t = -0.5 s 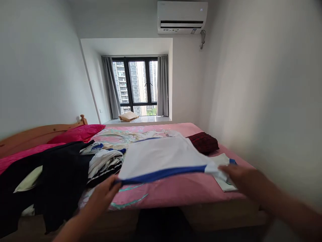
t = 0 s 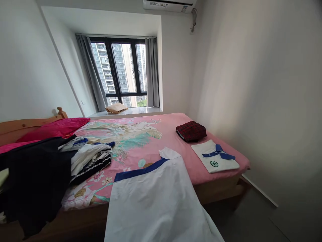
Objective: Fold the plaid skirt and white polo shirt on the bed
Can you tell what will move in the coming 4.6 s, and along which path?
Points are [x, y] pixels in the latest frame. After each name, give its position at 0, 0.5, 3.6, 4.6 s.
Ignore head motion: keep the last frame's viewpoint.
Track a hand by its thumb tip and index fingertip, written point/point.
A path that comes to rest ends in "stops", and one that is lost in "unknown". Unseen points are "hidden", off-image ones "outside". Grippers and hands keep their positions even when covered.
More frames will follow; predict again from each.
white polo shirt with blue collar and sleeve panels: [152, 178] [154, 197] [140, 221] [149, 221]

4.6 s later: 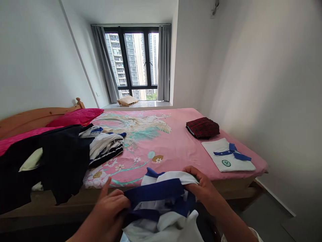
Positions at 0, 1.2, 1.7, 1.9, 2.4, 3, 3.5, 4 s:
white polo shirt with blue collar and sleeve panels: [160, 207] [165, 223] [164, 227] [162, 226] [160, 222] [158, 222] [159, 224] [159, 225]
right hand: [184, 184]/[183, 178] [189, 202]/[181, 206] [184, 200]/[181, 206] [189, 197]/[187, 194] [181, 218]/[179, 221] [177, 233]/[179, 235] [175, 237]/outside [177, 237]/outside

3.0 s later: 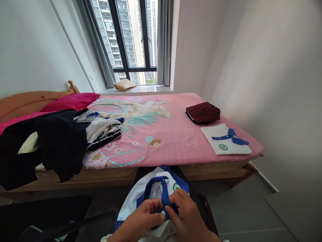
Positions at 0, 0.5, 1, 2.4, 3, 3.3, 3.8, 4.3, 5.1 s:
left hand: [170, 216]/[170, 216] [163, 220]/[159, 210] [162, 214]/[158, 213] [164, 216]/[159, 219] [165, 215]/[162, 221] [165, 217]/[162, 223] [167, 223]/[162, 214] [163, 220]/[158, 211] [165, 219]/[158, 210]
right hand: [170, 208]/[171, 210] [168, 211]/[173, 218] [170, 211]/[175, 219] [172, 218]/[170, 219] [175, 218]/[173, 220] [176, 221]/[175, 222] [177, 223]/[174, 223] [176, 224]/[172, 224] [176, 222]/[175, 225]

